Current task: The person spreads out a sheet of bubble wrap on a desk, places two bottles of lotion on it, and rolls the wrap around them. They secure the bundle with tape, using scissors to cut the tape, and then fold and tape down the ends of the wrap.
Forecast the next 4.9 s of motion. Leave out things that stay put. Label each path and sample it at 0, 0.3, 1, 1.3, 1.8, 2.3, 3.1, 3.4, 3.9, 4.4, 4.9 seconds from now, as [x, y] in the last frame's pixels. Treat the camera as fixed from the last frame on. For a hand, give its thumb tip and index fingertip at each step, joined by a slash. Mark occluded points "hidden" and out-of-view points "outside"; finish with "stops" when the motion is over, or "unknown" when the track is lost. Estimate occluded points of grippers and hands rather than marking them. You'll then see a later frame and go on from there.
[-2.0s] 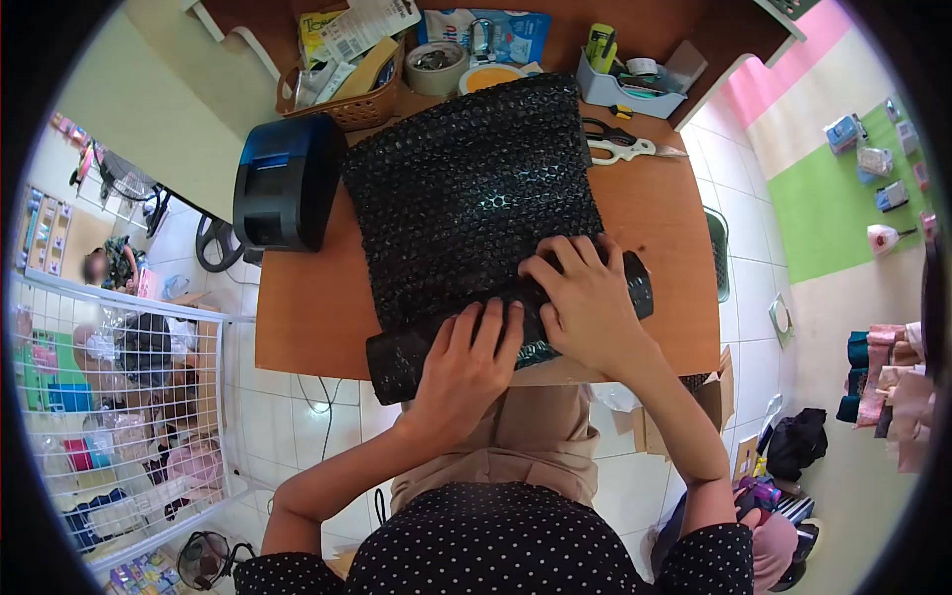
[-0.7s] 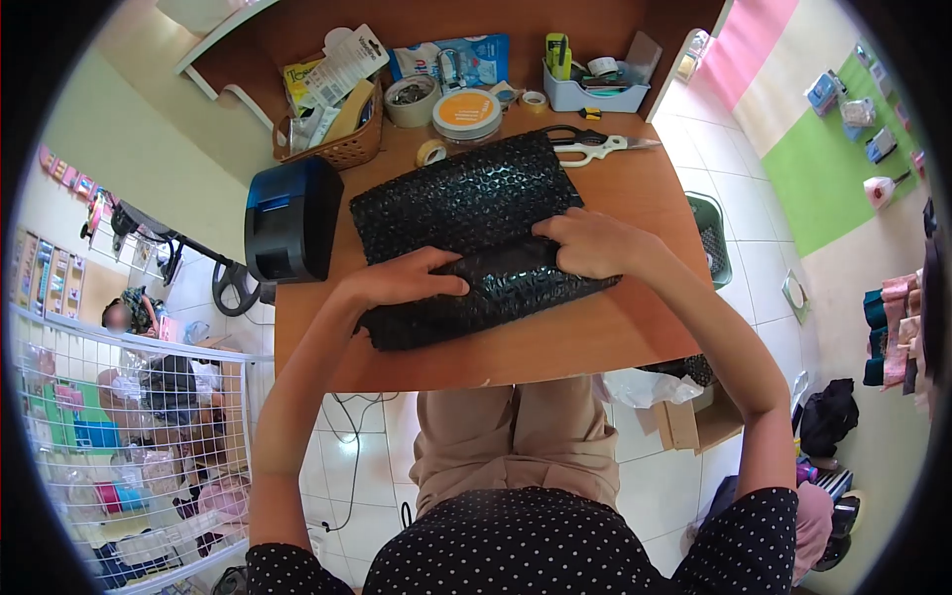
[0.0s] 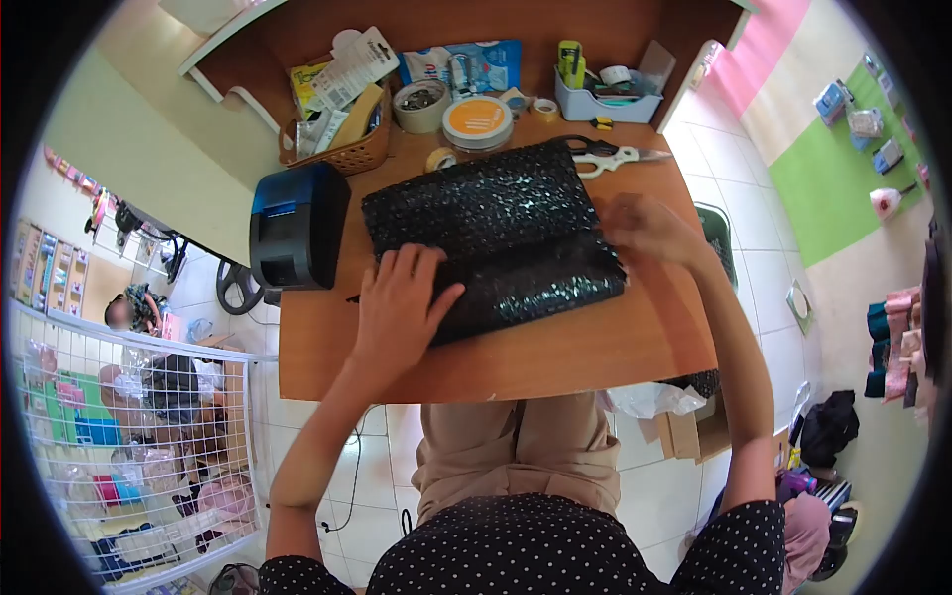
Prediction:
black bubble wrap bundle: [491, 253] [483, 253] [484, 296] [486, 296] [481, 294] [492, 328] [490, 321] [489, 320] [501, 294] [482, 283] [482, 265]
left hand: [459, 294]/[435, 257] [468, 334]/[459, 277] [475, 338]/[459, 308] [468, 315]/[447, 290] [470, 339]/[460, 296] [472, 310]/[442, 293] [470, 255]/[455, 209] [470, 219]/[460, 212] [488, 306]/[477, 253] [466, 327]/[470, 290] [453, 261]/[444, 237]
right hand: [610, 242]/[605, 220] [566, 299]/[542, 256] [569, 300]/[546, 269] [560, 282]/[539, 255] [549, 313]/[522, 274] [549, 328]/[523, 291] [553, 335]/[529, 301] [553, 335]/[529, 301] [553, 331]/[532, 296] [539, 299]/[520, 255] [517, 249]/[506, 227]

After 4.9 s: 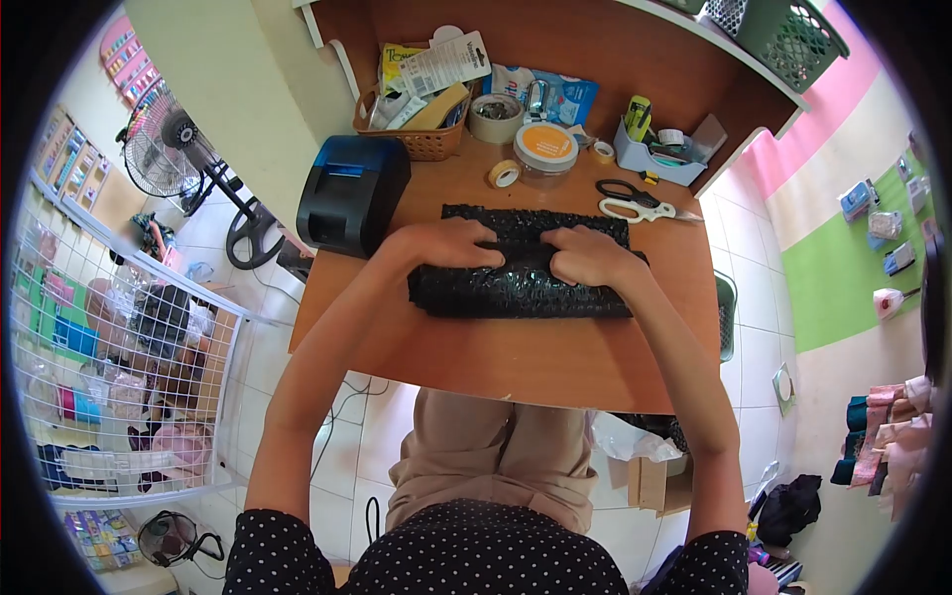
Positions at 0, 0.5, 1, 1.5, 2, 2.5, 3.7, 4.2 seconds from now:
black bubble wrap bundle: [524, 275] [526, 264] [529, 263] [532, 244] [516, 259] [560, 205] [514, 306] [513, 309]
left hand: [502, 264]/[492, 242] [511, 309]/[505, 253] [505, 288]/[495, 260] [473, 206]/[425, 163] [529, 270]/[521, 266] [552, 195]/[542, 182] [497, 386]/[508, 382] [490, 395]/[504, 392]
right hand: [561, 268]/[551, 247] [556, 312]/[550, 257] [573, 274]/[552, 230] [567, 242]/[564, 241] [565, 279]/[550, 268] [555, 276]/[560, 231] [558, 415]/[540, 397] [536, 406]/[526, 396]

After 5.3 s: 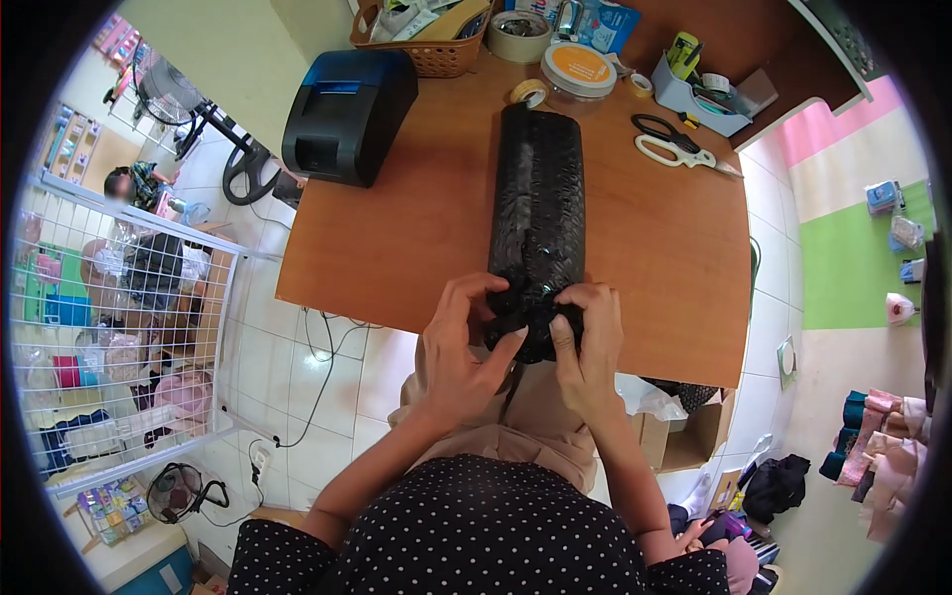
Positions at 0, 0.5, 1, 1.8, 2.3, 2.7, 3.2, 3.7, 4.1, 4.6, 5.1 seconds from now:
black bubble wrap bundle: [537, 226] [539, 221] [541, 224] [545, 216] [545, 222] [545, 213] [539, 215] [534, 207] [520, 215] [518, 251] [523, 256]
left hand: [515, 331]/[501, 281] [514, 314]/[513, 279] [479, 335]/[503, 308] [502, 325]/[504, 294] [519, 336]/[542, 316] [530, 344]/[546, 296] [529, 343]/[542, 299] [612, 310]/[602, 274] [585, 277]/[606, 253] [554, 215]/[517, 143] [555, 190]/[554, 105]
right hand: [554, 315]/[555, 298] [543, 321]/[525, 267] [542, 317]/[527, 264] [511, 319]/[529, 279] [534, 295]/[543, 286] [552, 285]/[568, 263] [561, 117]/[591, 105] [618, 312]/[648, 281] [589, 278]/[645, 243] [586, 191]/[566, 140] [575, 187]/[545, 138]

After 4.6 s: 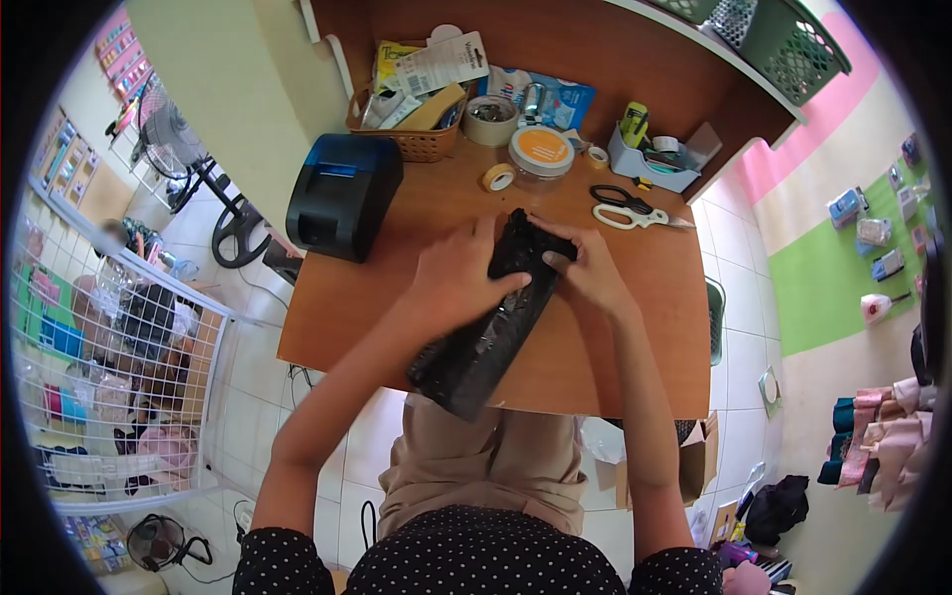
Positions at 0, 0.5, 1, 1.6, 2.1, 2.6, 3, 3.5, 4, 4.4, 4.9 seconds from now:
black bubble wrap bundle: [492, 317] [497, 321] [502, 318] [505, 311] [549, 301] [529, 282] [529, 280] [528, 282] [528, 280] [542, 286] [526, 277]
small roll of clear tape: [497, 177] [497, 177] [497, 177] [497, 177] [497, 177] [497, 177] [506, 185] [501, 157] [424, 223] [413, 261] [457, 437]
left hand: [522, 284]/[489, 223] [522, 262]/[519, 188] [526, 262]/[524, 224] [522, 252]/[513, 209] [523, 239]/[477, 208] [480, 142]/[476, 141] [520, 175]/[514, 175] [517, 142]/[518, 151] [443, 202]/[444, 215] [446, 239]/[458, 259] [496, 503]/[490, 508]
right hand: [549, 261]/[530, 218] [539, 258]/[512, 218] [525, 169]/[512, 144] [517, 205]/[529, 173] [481, 191]/[495, 194] [502, 202]/[487, 203] [507, 193]/[540, 153] stops

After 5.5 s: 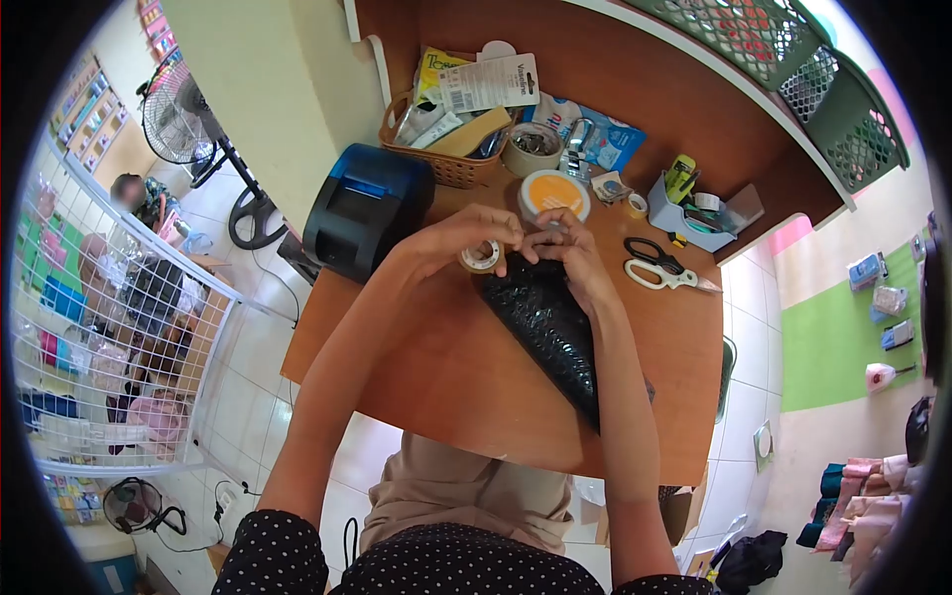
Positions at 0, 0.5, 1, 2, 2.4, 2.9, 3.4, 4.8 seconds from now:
small roll of clear tape: [479, 254] [496, 241] [510, 234] [519, 245] [516, 230] [510, 239] [525, 242] [520, 244]
left hand: [521, 239]/[518, 250] [539, 243]/[527, 250] [539, 258]/[524, 261] [539, 267]/[530, 268] [546, 250]/[536, 251] [544, 252]/[532, 257] [560, 260]/[548, 264] [535, 276]/[524, 271]
right hand: [548, 248]/[543, 203] [539, 289]/[533, 264] [537, 286]/[541, 243] [541, 287]/[539, 229] [544, 289]/[534, 263] [544, 257]/[538, 264] [544, 283]/[531, 255] [541, 280]/[527, 251]

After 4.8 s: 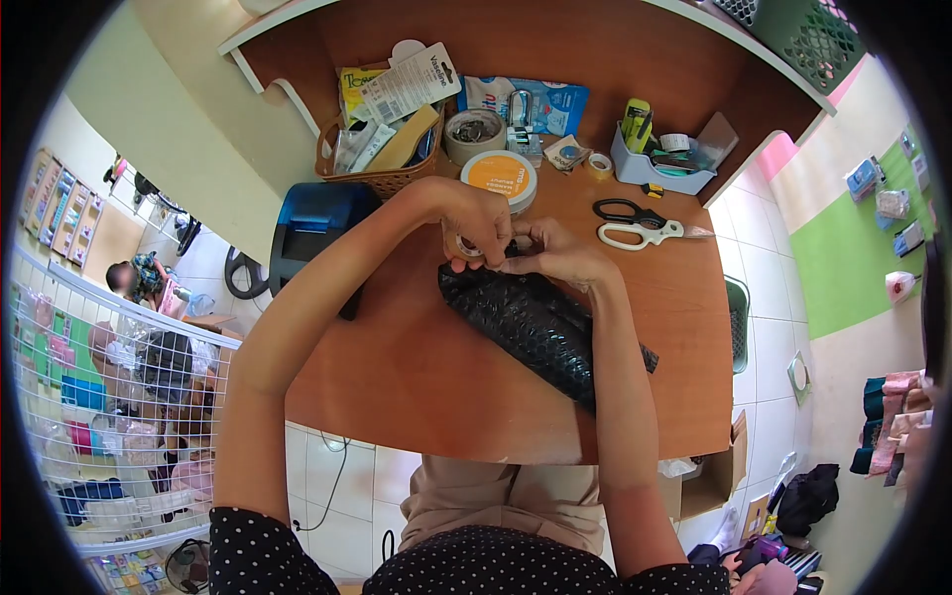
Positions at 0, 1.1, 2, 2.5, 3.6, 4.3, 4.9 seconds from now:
black bubble wrap bundle: [533, 324] [532, 324] [534, 323] [534, 320] [555, 311] [551, 316] [577, 313]
small roll of clear tape: [467, 242] [452, 226] [436, 274] [458, 298] [472, 285] [479, 275] [518, 295]
left hand: [492, 271]/[482, 268] [478, 248]/[465, 248] [459, 247]/[463, 264] [470, 291]/[477, 278] [487, 272]/[470, 232] [482, 264]/[488, 245] [528, 294]/[526, 241]
right hand: [502, 273]/[483, 246] [500, 281]/[484, 249] [517, 274]/[501, 249] [529, 265]/[518, 241] [557, 237]/[524, 204] [508, 281]/[534, 227] [581, 264]/[594, 204]

